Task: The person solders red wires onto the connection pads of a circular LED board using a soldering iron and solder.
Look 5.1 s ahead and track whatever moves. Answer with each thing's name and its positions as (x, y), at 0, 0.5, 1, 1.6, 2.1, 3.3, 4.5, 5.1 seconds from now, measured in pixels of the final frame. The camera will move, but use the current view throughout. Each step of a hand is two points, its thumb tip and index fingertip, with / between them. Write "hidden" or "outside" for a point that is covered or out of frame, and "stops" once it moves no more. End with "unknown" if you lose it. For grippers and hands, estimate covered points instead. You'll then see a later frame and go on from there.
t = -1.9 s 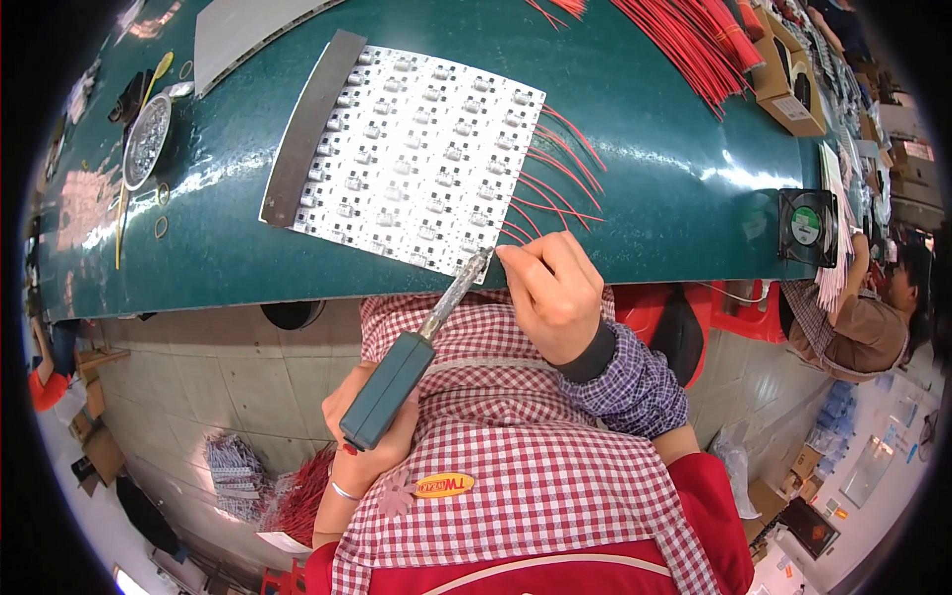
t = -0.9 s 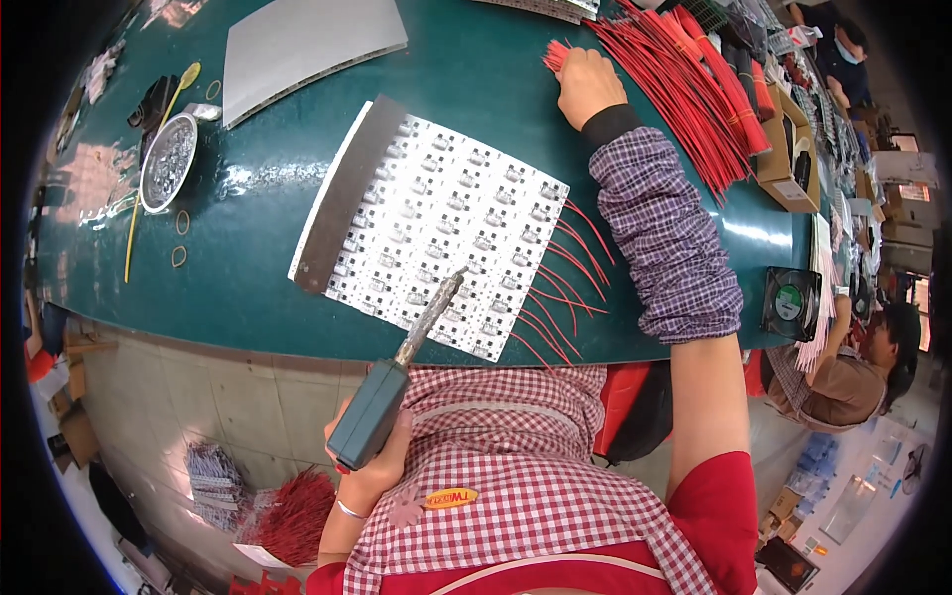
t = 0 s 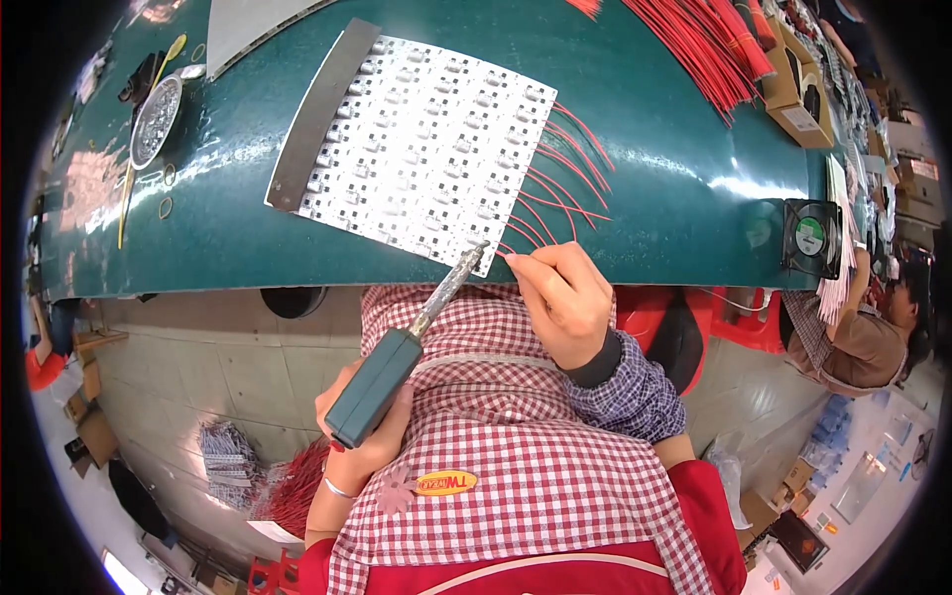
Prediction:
soldering iron with dark green handle: (402, 345) (414, 342) (400, 351) (404, 357) (390, 367) (354, 322) (386, 357) (407, 352)
small bunch of short red wires: (509, 257) (506, 256) (505, 256) (502, 268) (502, 267) outside (493, 276) (489, 281)
pile of short red wires: (586, 6) (586, 6) (586, 6) (586, 6) (586, 6) outside (572, 4) (572, 4)
left hand: (402, 397)/(392, 374) (409, 386)/(401, 372) (402, 399)/(392, 379) (402, 400)/(394, 380) (398, 405)/(390, 389) (378, 358)/(360, 332) (397, 401)/(385, 383) (403, 397)/(395, 383)
right hand: (523, 274)/(519, 258) (525, 272)/(516, 256) (523, 272)/(516, 258) (516, 279)/(515, 267) (517, 279)/(515, 268) outside (517, 282)/(507, 270) (512, 285)/(504, 273)

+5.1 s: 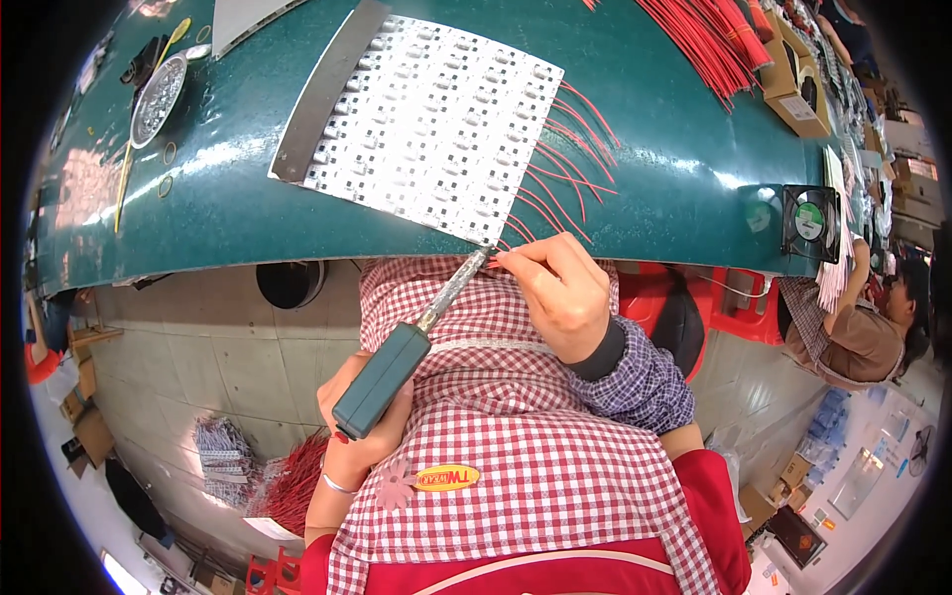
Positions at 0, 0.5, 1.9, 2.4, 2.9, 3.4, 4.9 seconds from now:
soldering iron with dark green handle: (409, 338) (364, 339) (435, 166) (412, 181) (330, 178) (429, 171) (424, 203)
small bunch of short red wires: (494, 263) (490, 258) (523, 94) (521, 92) (523, 94) (515, 103) (514, 109)
left hand: (405, 385)/(397, 369) (387, 379)/(375, 356) (436, 228)/(423, 203) (418, 245)/(405, 218) (357, 248)/(330, 192) (422, 235)/(411, 207) (416, 269)/(406, 240)
right hand: (517, 268)/(510, 254) (517, 265)/(508, 251) (554, 113)/(538, 83) (550, 112)/(536, 84) (550, 116)/(540, 84) (547, 128)/(526, 90) (546, 133)/(530, 98)

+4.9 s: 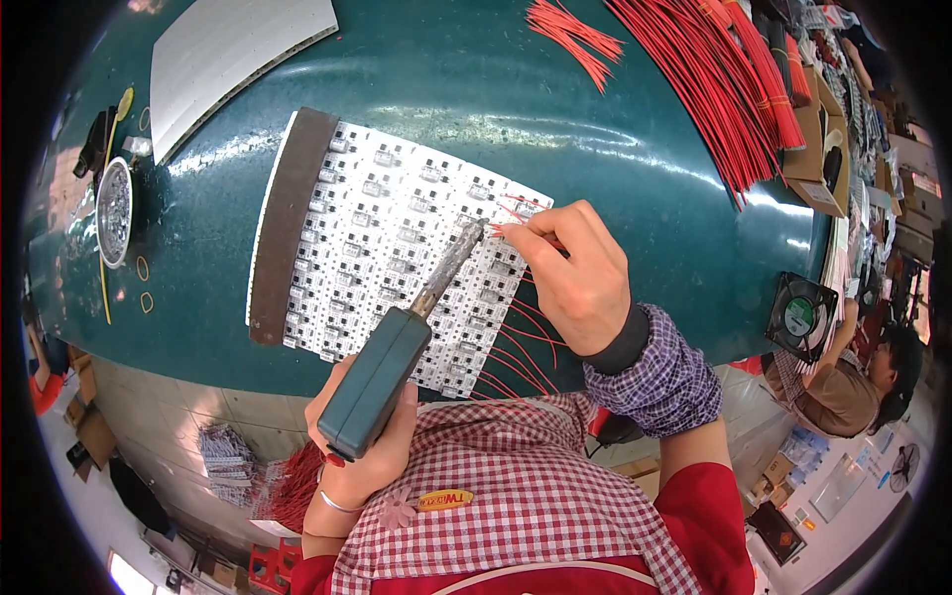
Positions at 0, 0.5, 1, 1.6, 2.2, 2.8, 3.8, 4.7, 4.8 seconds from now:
soldering iron with dark green handle: (406, 326) (403, 331) (411, 330) (415, 325) (420, 318) (398, 327) (403, 329) (390, 338) (391, 339)
small bunch of short red wires: (498, 232) (497, 233) (497, 233) (498, 233) (499, 233) (520, 236) (489, 242) stops
right hand: (532, 257)/(516, 226) (530, 254)/(510, 229) (527, 258)/(509, 232) (527, 260)/(509, 230) (530, 256)/(510, 228) (549, 268)/(542, 239) (514, 260)/(501, 244) (517, 274)/(504, 239) (521, 276)/(505, 243)

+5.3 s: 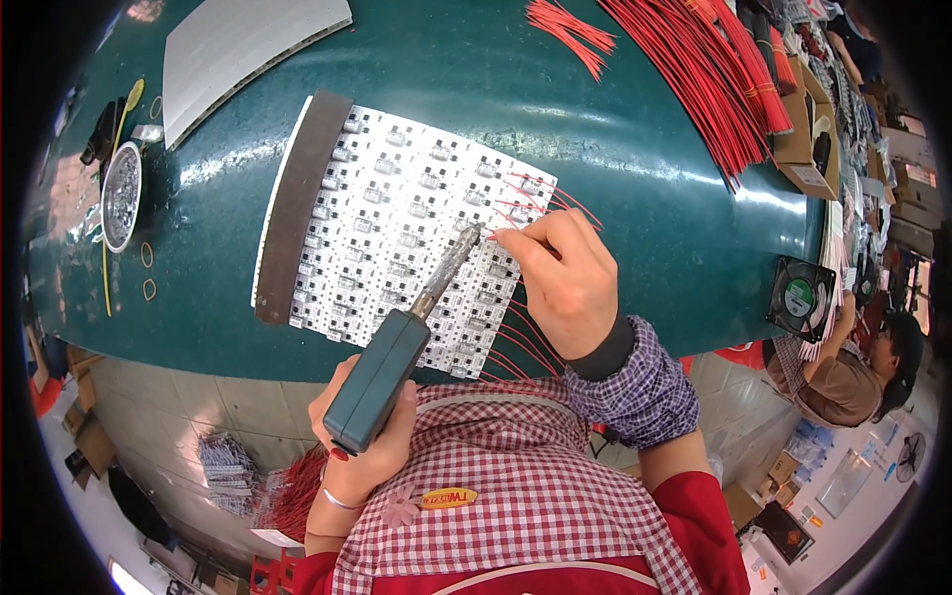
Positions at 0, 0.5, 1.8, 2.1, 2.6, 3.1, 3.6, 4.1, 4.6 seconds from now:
soldering iron with dark green handle: (406, 327) (414, 330) (412, 332) (411, 333) (404, 336) (413, 332) (400, 335) (400, 345) (403, 352)
left hand: (403, 390)/(393, 364) (404, 392)/(395, 380) (403, 396)/(396, 382) (405, 399)/(397, 384) (401, 398)/(394, 377) (406, 395)/(399, 381) (401, 398)/(392, 375) (399, 405)/(391, 384) (399, 411)/(394, 397)
right hand: (528, 258)/(507, 235) (526, 262)/(508, 230) (516, 263)/(498, 245) (513, 264)/(496, 245) (514, 262)/(497, 242) (513, 264)/(497, 242) (514, 260)/(497, 240) (516, 268)/(498, 254) (516, 269)/(499, 252)

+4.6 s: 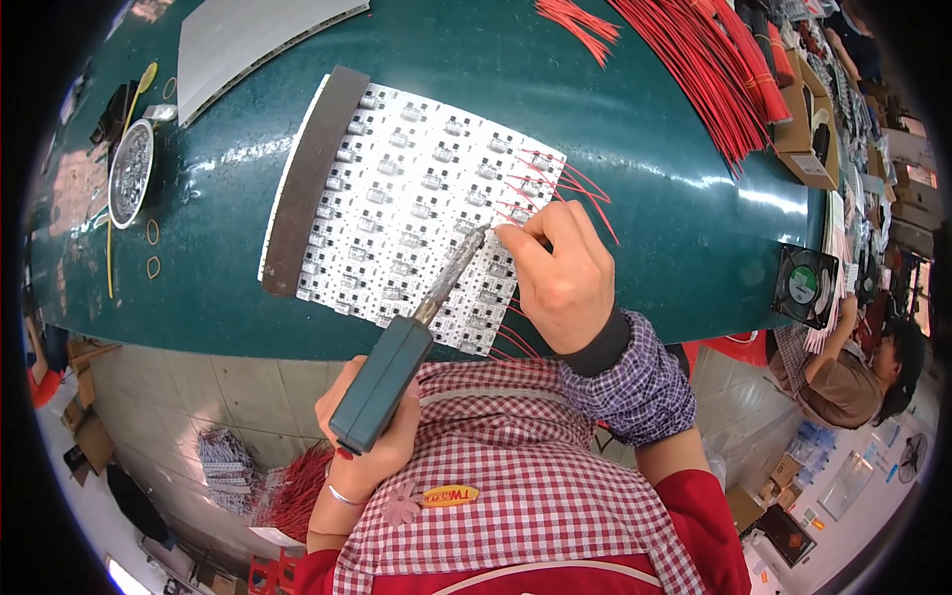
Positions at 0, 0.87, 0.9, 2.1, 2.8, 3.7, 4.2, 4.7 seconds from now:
soldering iron with dark green handle: (411, 332) (417, 328) (417, 329) (368, 317) (373, 313) (378, 314) (376, 316) (364, 308)
small bunch of short red wires: (498, 228) (499, 233) (499, 234) (565, 16) (565, 8) (594, 12) (610, 68) (619, 118)
left hand: (405, 393)/(400, 377) (410, 385)/(403, 369) (410, 384)/(403, 369) (387, 367)/(365, 346) (391, 362)/(371, 343) (393, 369)/(375, 350) (394, 380)/(369, 340) (381, 369)/(360, 335)
right hand: (526, 247)/(509, 228) (527, 250)/(510, 235) (527, 249)/(510, 234) (573, 36)/(573, 30) (579, 17)/(570, 6) (602, 27)/(600, 18) (566, 101)/(570, 101) (628, 124)/(626, 112)

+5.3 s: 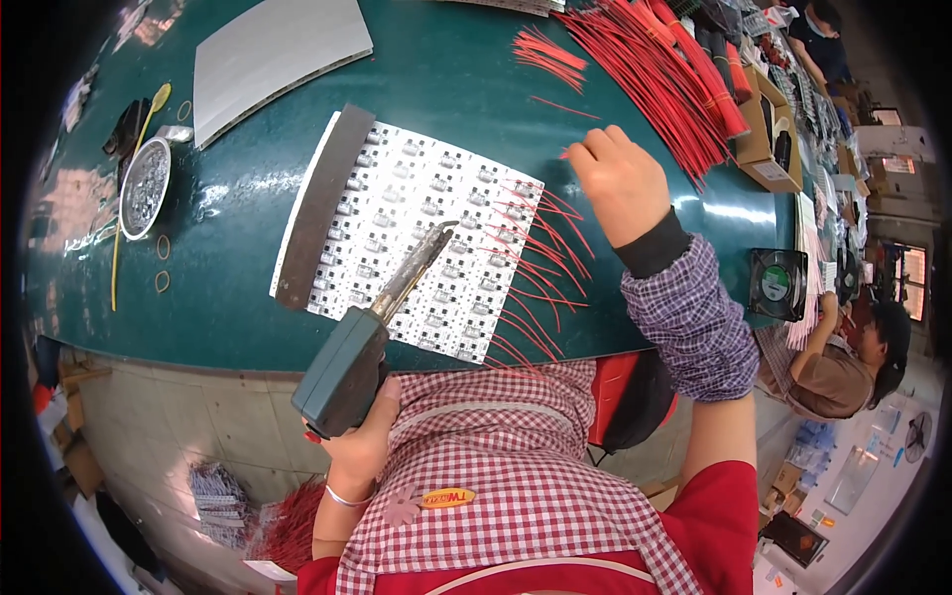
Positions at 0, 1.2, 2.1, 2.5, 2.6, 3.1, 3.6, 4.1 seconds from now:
soldering iron with dark green handle: (364, 324) (399, 336) (384, 348) (384, 350) (387, 353) (394, 358) (397, 356) (404, 355)
small bunch of short red wires: (565, 155) (478, 271) (476, 271) (476, 277) stops
left hand: (382, 386)/(360, 349) (397, 385)/(387, 365) (388, 393)/(377, 377) (388, 398)/(374, 376) (389, 400)/(376, 379) (392, 406)/(381, 386) (392, 406)/(384, 388) (394, 404)/(388, 391)
right hand: (579, 170)/(578, 162) (503, 291)/(492, 264) (502, 292)/(492, 265) (505, 287)/(490, 268) (506, 289)/(488, 268) stops

